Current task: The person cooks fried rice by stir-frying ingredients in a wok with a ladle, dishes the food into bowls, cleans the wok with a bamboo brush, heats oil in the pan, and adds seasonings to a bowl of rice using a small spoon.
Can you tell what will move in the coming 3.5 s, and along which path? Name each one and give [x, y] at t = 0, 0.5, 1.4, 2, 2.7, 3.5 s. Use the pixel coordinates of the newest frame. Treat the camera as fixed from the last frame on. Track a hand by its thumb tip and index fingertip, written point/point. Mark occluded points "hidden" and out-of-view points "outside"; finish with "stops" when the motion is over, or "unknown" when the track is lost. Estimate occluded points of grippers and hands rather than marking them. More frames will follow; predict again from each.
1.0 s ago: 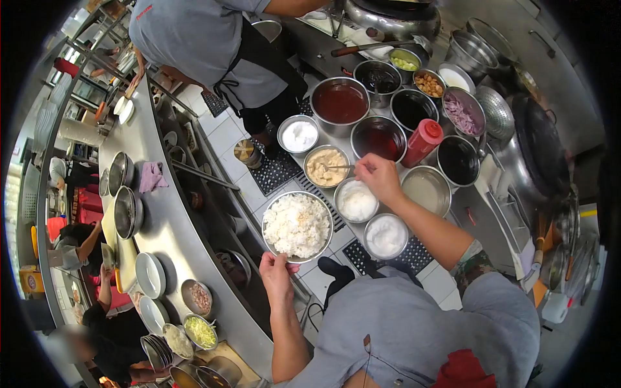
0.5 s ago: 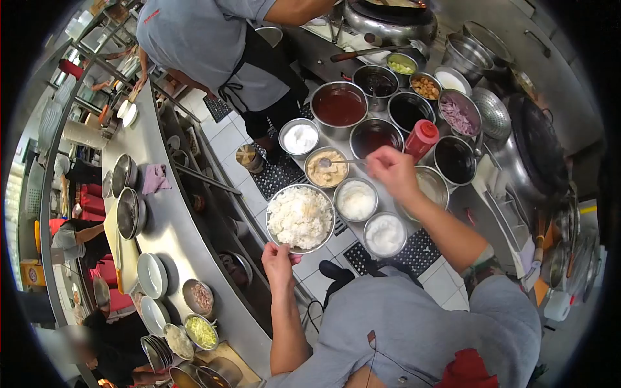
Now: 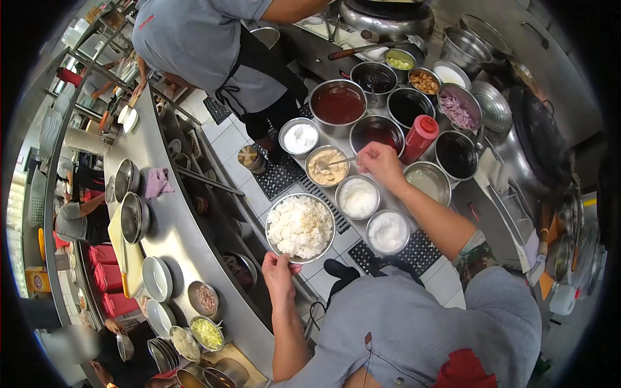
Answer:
metal bowl of white rice: [300, 228] [300, 219] [301, 224] [312, 239] [336, 262] [359, 262]
small metal spoon: [337, 162] [344, 171] [361, 186] [372, 204] [378, 204] hidden
left hand: [285, 253]/[284, 258] [285, 244]/[284, 248] [286, 248]/[284, 252] [299, 264]/[299, 266] [328, 292]/[329, 294] [342, 293]/[341, 299]
right hand: [361, 155]/[362, 159] [374, 169]/[374, 170] [391, 184]/[392, 185] [411, 200]/[410, 201] [398, 200]/[398, 203] [397, 210]/[401, 202]

